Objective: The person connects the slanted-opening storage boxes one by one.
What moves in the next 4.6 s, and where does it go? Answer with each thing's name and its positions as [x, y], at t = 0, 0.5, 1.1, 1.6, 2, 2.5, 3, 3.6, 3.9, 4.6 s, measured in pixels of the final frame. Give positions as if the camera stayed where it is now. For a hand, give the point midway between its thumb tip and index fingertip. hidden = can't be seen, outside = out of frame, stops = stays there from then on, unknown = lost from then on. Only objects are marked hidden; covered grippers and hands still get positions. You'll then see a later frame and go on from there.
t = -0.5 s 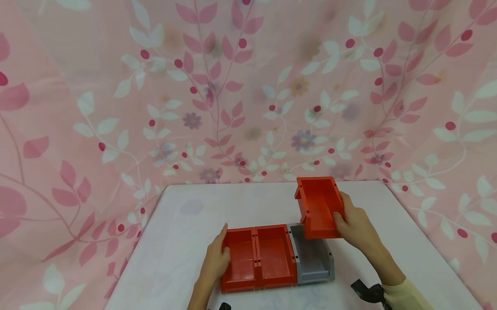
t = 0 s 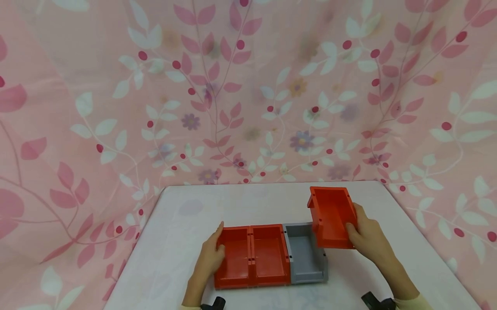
red slanted-opening storage box: [333, 217] [338, 227] [340, 234] [340, 237] [341, 240] [339, 243] [339, 243] [345, 242] stops
right hand: [348, 216] [354, 225] [356, 231] [355, 234] [355, 237] [354, 240] [349, 232] [304, 217] [303, 219] [302, 222]

